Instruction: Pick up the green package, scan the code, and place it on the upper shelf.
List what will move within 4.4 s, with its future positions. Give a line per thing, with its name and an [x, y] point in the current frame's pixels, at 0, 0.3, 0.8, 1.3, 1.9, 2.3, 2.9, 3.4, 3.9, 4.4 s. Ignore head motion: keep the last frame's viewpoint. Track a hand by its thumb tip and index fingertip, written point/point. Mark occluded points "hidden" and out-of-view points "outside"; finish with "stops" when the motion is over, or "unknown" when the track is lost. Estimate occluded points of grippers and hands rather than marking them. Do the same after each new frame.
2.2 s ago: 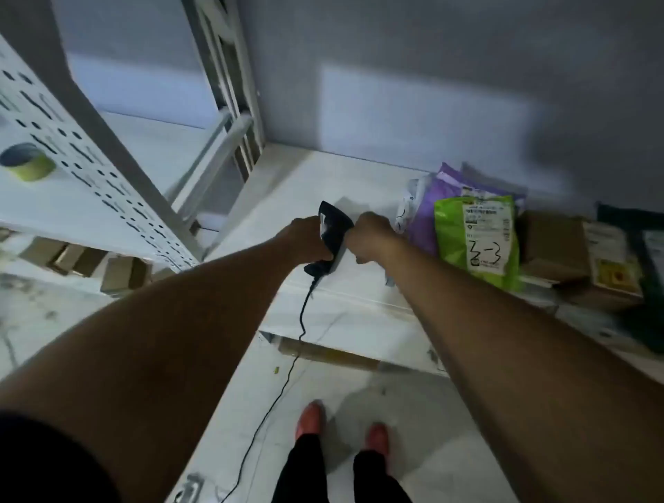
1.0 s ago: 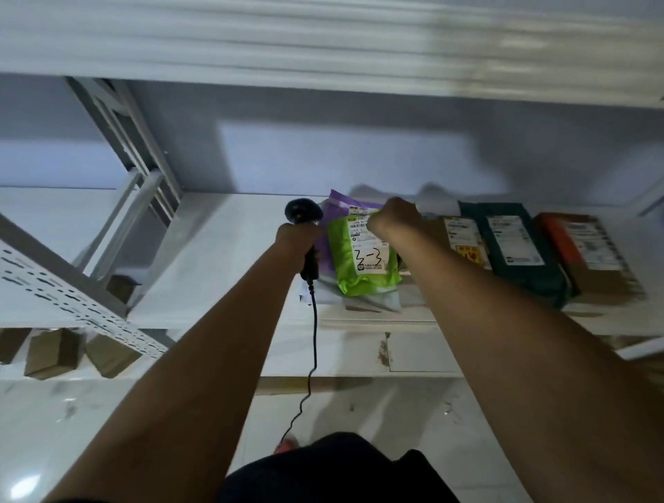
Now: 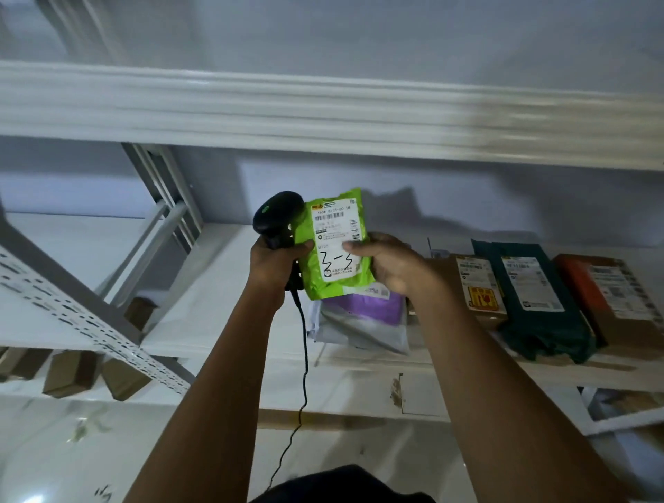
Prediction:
black corded barcode scanner: [282, 239] [256, 233] [236, 230] [247, 228] [256, 242] [248, 242] [213, 279] [207, 290] [215, 286] [221, 305]
lime green package: [335, 244] [312, 233] [311, 229] [333, 221] [332, 221] [326, 221] [288, 261] [256, 263] [242, 260] [259, 231]
left hand: [314, 249]/[302, 237] [298, 238]/[281, 227] [268, 228]/[259, 231] [281, 204]/[275, 224] [290, 220]/[283, 241] [284, 221]/[277, 239] [243, 277]/[224, 276] [233, 295]/[211, 289] [230, 306]/[219, 297] [223, 215]/[244, 235]
right hand: [343, 250]/[339, 243] [320, 245]/[317, 232] [310, 241]/[312, 227] [328, 229]/[337, 222] [324, 229]/[337, 225] [319, 230]/[331, 226] [285, 268]/[294, 262] [252, 264]/[263, 263] [233, 266]/[248, 263] [262, 241]/[262, 230]

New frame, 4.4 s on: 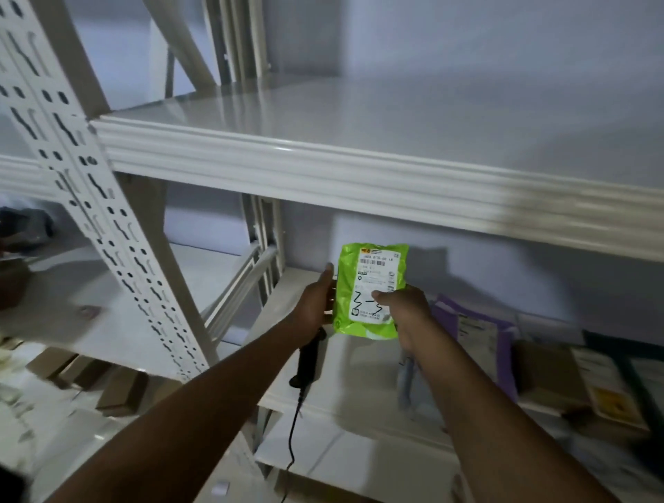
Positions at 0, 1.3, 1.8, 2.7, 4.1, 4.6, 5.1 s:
lime green package: [370, 290] [611, 307] [553, 102] [503, 74] [497, 158] [486, 158] [482, 150]
left hand: [339, 270]/[354, 291] outside outside/[601, 51] [499, 37]/[489, 42] [518, 102]/[499, 129] [509, 123]/[498, 119] [510, 144]/[497, 113]
right hand: [371, 300]/[372, 289] outside [659, 193]/[631, 132] [566, 130]/[572, 53] [601, 70]/[596, 82] [519, 40]/[502, 89] [536, 68]/[511, 84]

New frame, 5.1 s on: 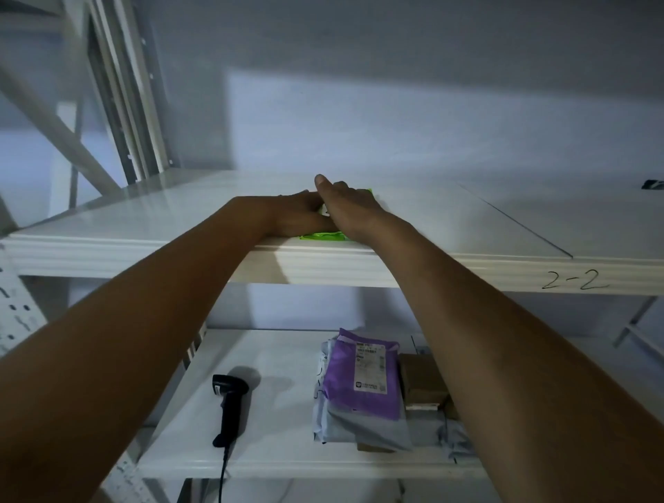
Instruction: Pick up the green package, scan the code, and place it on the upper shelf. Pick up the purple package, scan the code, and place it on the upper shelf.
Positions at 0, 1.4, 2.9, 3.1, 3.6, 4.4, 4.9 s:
lime green package: [330, 223] [335, 212] [325, 209] hidden hidden hidden hidden
purple package: [363, 374] [363, 374] [363, 374] [364, 371] [359, 368] [278, 363] [280, 396]
left hand: [329, 225]/[326, 203] [343, 208]/[327, 178] [348, 338]/[347, 354] [352, 359]/[337, 362] [348, 371]/[331, 369] [257, 370]/[260, 362] [230, 409]/[211, 405]
right hand: [329, 184]/[328, 187] [376, 204]/[370, 191] [388, 368]/[384, 365] [376, 392]/[377, 386] [373, 390]/[377, 385] [281, 366]/[286, 357] [279, 391]/[288, 390]

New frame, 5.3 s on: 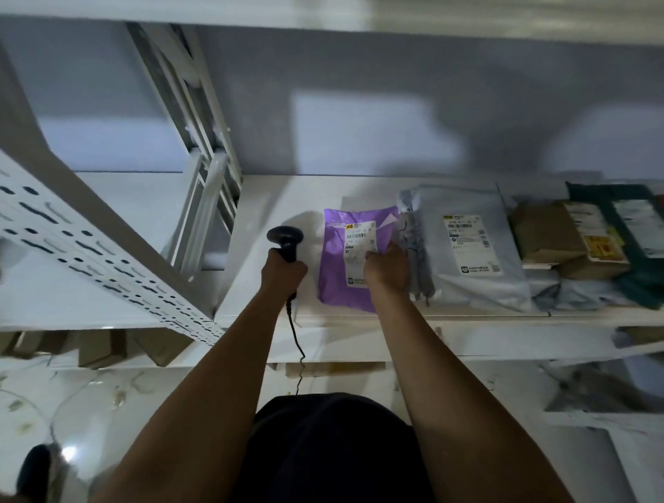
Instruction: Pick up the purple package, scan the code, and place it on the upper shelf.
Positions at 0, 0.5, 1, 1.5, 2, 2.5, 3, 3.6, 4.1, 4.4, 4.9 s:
black corded barcode scanner: [287, 259] [294, 235] [296, 253] [281, 262] [275, 245] [286, 241] [293, 248] [305, 256] stops
purple package: [357, 258] [346, 265] [344, 269] [329, 275] [333, 262] [344, 232] [356, 218] [526, 217] outside hidden outside
left hand: [302, 273]/[294, 263] [310, 230]/[308, 238] [313, 247]/[311, 255] [298, 256]/[297, 263] [286, 236]/[288, 245] [305, 240]/[286, 238] [292, 216]/[282, 233] [496, 247]/[481, 224] outside unknown
right hand: [373, 252]/[375, 249] [359, 260]/[363, 263] [357, 263]/[359, 264] [346, 267]/[349, 270] [345, 261]/[345, 255] [358, 229]/[352, 224] [371, 220]/[372, 212] [544, 228]/[548, 205] outside unknown

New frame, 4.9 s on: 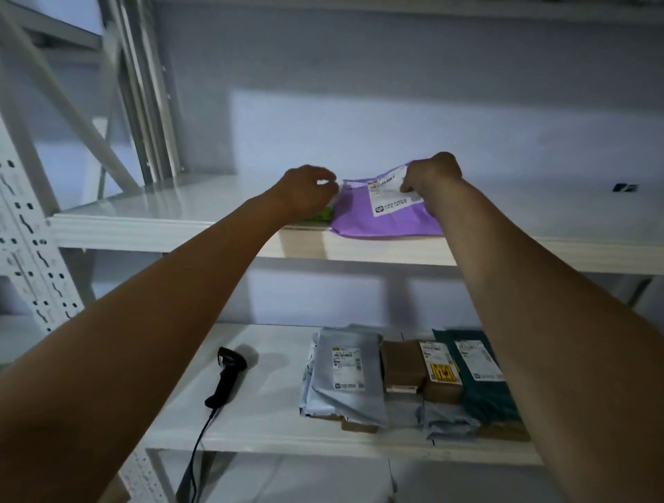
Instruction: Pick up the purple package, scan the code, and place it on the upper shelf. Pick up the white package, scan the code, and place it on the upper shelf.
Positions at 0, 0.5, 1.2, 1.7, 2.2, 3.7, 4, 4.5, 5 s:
lime green package: [320, 213] [309, 187] [329, 201] [312, 203] [312, 203] hidden hidden hidden hidden
purple package: [386, 203] [374, 211] [381, 214] [381, 214] [381, 214] hidden hidden hidden hidden
grayish white package: [347, 375] [347, 375] [347, 375] [347, 375] [347, 375] [281, 337] [260, 355] [272, 375] [274, 377]
left hand: [333, 186]/[336, 190] [302, 180]/[285, 199] [340, 212]/[340, 199] [330, 247]/[327, 239] [325, 356]/[326, 359] [260, 358]/[267, 355] [239, 375]/[232, 378] [226, 394]/[224, 386] [226, 406]/[215, 384]
right hand: [401, 184]/[409, 182] [337, 200]/[346, 211] [371, 176]/[355, 184] [341, 250]/[339, 240] [388, 358]/[388, 368] [290, 356]/[297, 358] [267, 376]/[270, 377] [274, 397]/[282, 398] [275, 392]/[285, 396]

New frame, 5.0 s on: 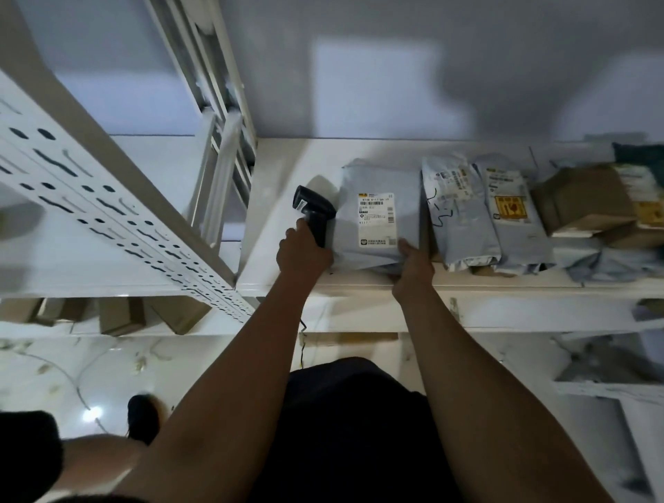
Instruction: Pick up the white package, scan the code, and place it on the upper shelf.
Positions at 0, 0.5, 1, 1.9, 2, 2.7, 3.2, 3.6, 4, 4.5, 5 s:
black corded barcode scanner: [314, 220] [307, 220] [337, 205] [341, 210] [341, 212] [342, 212] [315, 213] [315, 217] [307, 215] stops
grayish white package: [378, 219] [375, 222] [377, 220] [377, 222] [377, 223] [376, 222] [375, 224] [381, 209] [441, 176] outside hidden
left hand: [331, 259]/[306, 231] [323, 233]/[312, 228] [349, 204]/[350, 212] [353, 212]/[353, 218] [353, 213]/[352, 219] [353, 213]/[353, 219] [331, 232]/[311, 221] [344, 227]/[309, 221] [409, 196]/[381, 198] outside/[649, 205] outside
right hand: [389, 239]/[398, 242] [390, 245]/[393, 248] [388, 250]/[395, 248] [389, 249]/[396, 249] [389, 249]/[395, 249] [390, 248]/[396, 251] [393, 247]/[401, 246] [400, 239]/[413, 228] [461, 220]/[461, 209] outside outside

